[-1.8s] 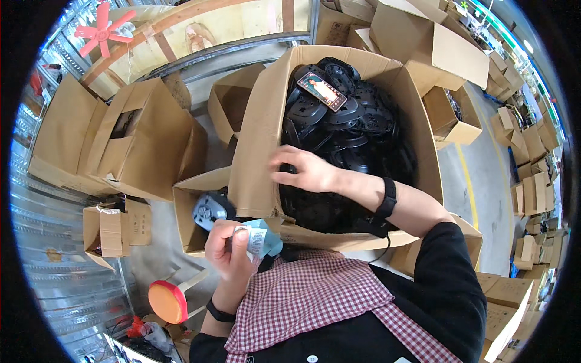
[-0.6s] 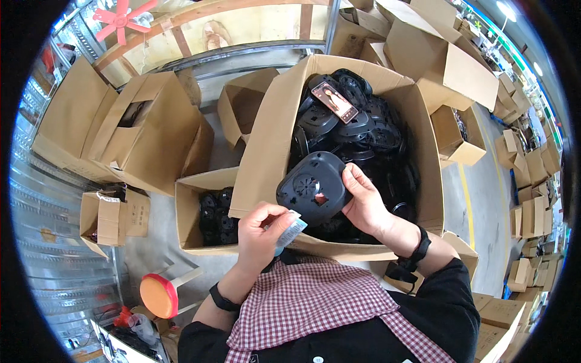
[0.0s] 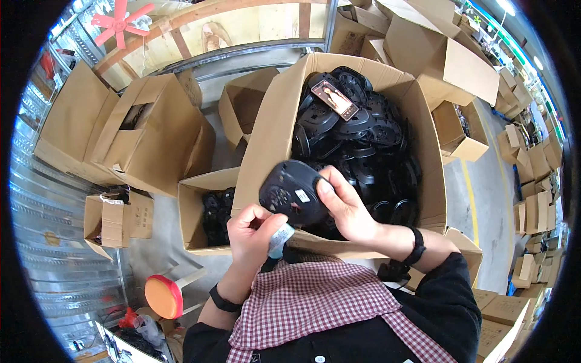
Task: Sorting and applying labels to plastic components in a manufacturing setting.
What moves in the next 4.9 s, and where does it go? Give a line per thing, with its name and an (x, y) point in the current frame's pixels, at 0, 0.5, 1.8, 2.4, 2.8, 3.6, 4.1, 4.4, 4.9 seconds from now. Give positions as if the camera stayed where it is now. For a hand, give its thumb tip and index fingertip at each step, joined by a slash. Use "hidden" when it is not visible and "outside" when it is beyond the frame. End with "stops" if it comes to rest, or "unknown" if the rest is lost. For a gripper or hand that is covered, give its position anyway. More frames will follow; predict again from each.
blue strip of white labels: (280, 240) (275, 222) (286, 223) (290, 214) (289, 213) (266, 236) (274, 233) (278, 230) (286, 221)
black plastic shell: (294, 193) (217, 203) hidden hidden hidden hidden hidden hidden hidden
black plastic shell: hidden (315, 177) (310, 192) (295, 185) (298, 185) hidden hidden hidden hidden
black plastic shell: hidden hidden (318, 170) (318, 170) (318, 170) (315, 178) (314, 172) (314, 165) (311, 201)
left hand: (284, 214)/(273, 224) (274, 213)/(269, 215) (296, 213)/(295, 207) (301, 206)/(295, 203) (298, 203)/(282, 211) (261, 221)/(262, 225) (269, 219)/(270, 212) (279, 214)/(279, 212) (291, 200)/(283, 209)
right hand: (319, 186)/(310, 194) (279, 233)/(281, 222) (335, 171)/(313, 184) (318, 190)/(304, 189) (306, 206)/(301, 200) (330, 197)/(331, 185) (317, 191)/(317, 187) (331, 157)/(323, 159) (335, 208)/(324, 205)

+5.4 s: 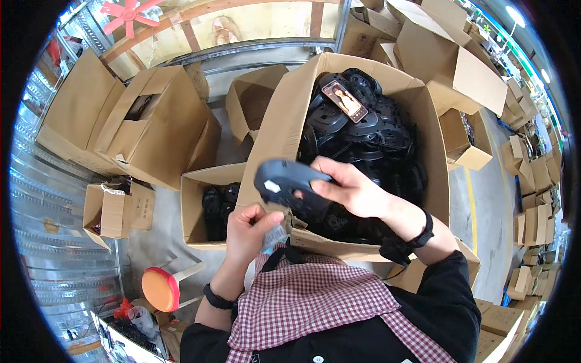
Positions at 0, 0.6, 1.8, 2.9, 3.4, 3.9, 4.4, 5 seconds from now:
blue strip of white labels: (274, 237) (295, 221) (295, 225) (268, 224) (271, 233) (282, 228) (279, 231) (290, 231)
black plastic shell: hidden hidden (323, 196) (314, 194) (223, 181) hidden hidden hidden
left hand: (281, 215)/(264, 229) (302, 217)/(295, 211) (303, 216)/(301, 213) (267, 198)/(258, 206) (273, 210)/(260, 208) (294, 211)/(286, 200) (282, 210)/(280, 206) (298, 212)/(298, 209)
right hand: (313, 186)/(306, 185) (325, 205)/(319, 204) (340, 189)/(323, 200) (339, 195)/(332, 196) (275, 193)/(276, 149) (304, 206)/(304, 199) (378, 195)/(375, 182) (382, 172)/(385, 175)

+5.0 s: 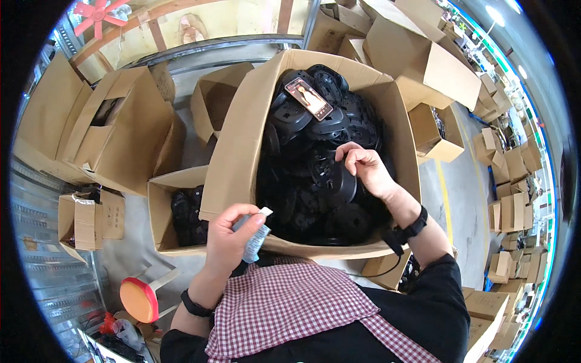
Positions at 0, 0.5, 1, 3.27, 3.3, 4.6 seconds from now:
blue strip of white labels: (254, 238) (280, 249) (245, 235) (271, 222) (271, 221) (246, 245)
black plastic shell: (332, 177) (305, 222) (289, 227) hidden hidden hidden
black plastic shell: hidden hidden hidden (266, 190) (265, 192) (189, 221)
left hand: (260, 218)/(261, 215) (298, 234)/(294, 230) (259, 211)/(240, 205) (276, 216)/(271, 215) (277, 216)/(271, 215) (249, 243)/(240, 243)
right hand: (349, 171)/(351, 175) (312, 209)/(330, 208) (294, 212)/(308, 215) (295, 204)/(288, 173) (293, 207)/(284, 177) (242, 185)/(233, 162)

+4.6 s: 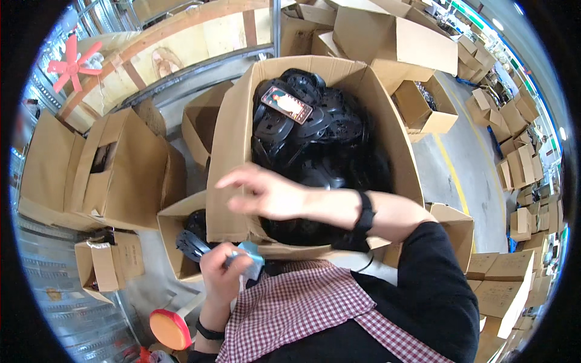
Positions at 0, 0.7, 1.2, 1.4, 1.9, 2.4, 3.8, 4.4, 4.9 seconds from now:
blue strip of white labels: (249, 259) (255, 247) (260, 241) (262, 237) (241, 243) (253, 258) (257, 232) (251, 230) (248, 239)
black plastic shell: hidden hidden (289, 188) (282, 202) (278, 202) hidden hidden hidden hidden
black plastic shell: hidden hidden hidden hidden hidden hidden (290, 202) (281, 217) (282, 220)
left hand: (251, 257)/(243, 258) (253, 239)/(253, 230) (259, 228)/(259, 226) (262, 224)/(259, 223) (230, 218)/(226, 233) (245, 250)/(248, 248) (255, 216)/(255, 219) (246, 212)/(241, 221) (241, 224)/(240, 225)
right hand: (235, 203)/(223, 184) (317, 192)/(304, 166) (311, 175)/(305, 167) (305, 192)/(300, 183) (298, 188)/(296, 182) (302, 215)/(298, 215) (283, 208)/(277, 233) (273, 220)/(270, 250) (273, 222)/(267, 251)

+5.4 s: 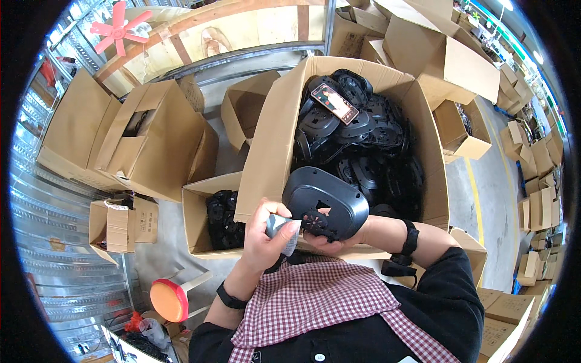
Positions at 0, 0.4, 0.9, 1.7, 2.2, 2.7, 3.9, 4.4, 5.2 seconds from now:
blue strip of white labels: (285, 232) (282, 231) (284, 230) (255, 239) (261, 228) (279, 232) (290, 231) (288, 230) (311, 230)
black plastic shell: (325, 204) (322, 212) (317, 220) (292, 195) (228, 199) hidden hidden hidden hidden
left hand: (296, 225)/(286, 217) (284, 214)/(277, 216) (289, 212)/(275, 215) (242, 221)/(224, 235) (255, 208)/(248, 221) (279, 213)/(274, 217) (291, 218)/(290, 214) (289, 220)/(285, 212) (318, 217)/(311, 214)
right hand: (312, 214)/(301, 227) (311, 215)/(299, 236) (306, 223)/(296, 245) (280, 200)/(272, 211) (276, 243)/(273, 227) (361, 185)/(352, 184) (352, 192)/(339, 176) (351, 169)/(348, 163) (329, 207)/(317, 219)

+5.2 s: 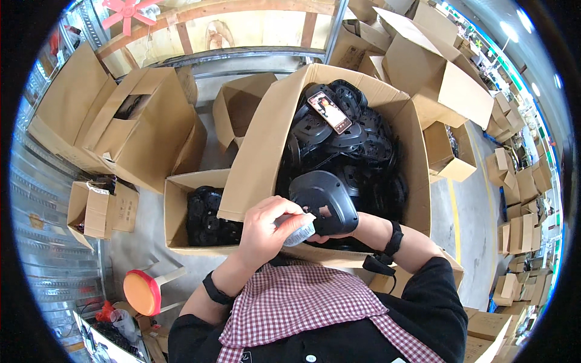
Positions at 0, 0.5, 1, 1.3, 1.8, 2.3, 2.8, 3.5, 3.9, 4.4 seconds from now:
blue strip of white labels: (299, 231) (272, 238) (252, 237) (229, 226) (255, 230) (275, 236) (311, 218) (299, 217) (280, 220) (259, 222)
black plastic shell: (323, 202) (317, 209) (278, 175) (199, 199) hidden hidden hidden hidden hidden hidden
black plastic shell: hidden hidden hidden hidden hidden (375, 149) (342, 175) (319, 190) (318, 191) (280, 181)
left hand: (307, 219)/(300, 216) (288, 216)/(270, 220) (248, 218)/(229, 192) (219, 215)/(205, 202) (248, 228)/(240, 220) (267, 230)/(245, 203) (323, 193)/(322, 190) (311, 194)/(300, 204) (286, 193)/(277, 203) (258, 209)/(248, 213)
right hand: (316, 211)/(303, 222) (307, 202)/(300, 223) (263, 175)/(251, 179) (238, 175)/(231, 175) (315, 210)/(315, 204) (375, 157)/(374, 156) (358, 175)/(349, 176) (341, 207)/(335, 199) (341, 205)/(332, 196) (297, 198)/(291, 188)

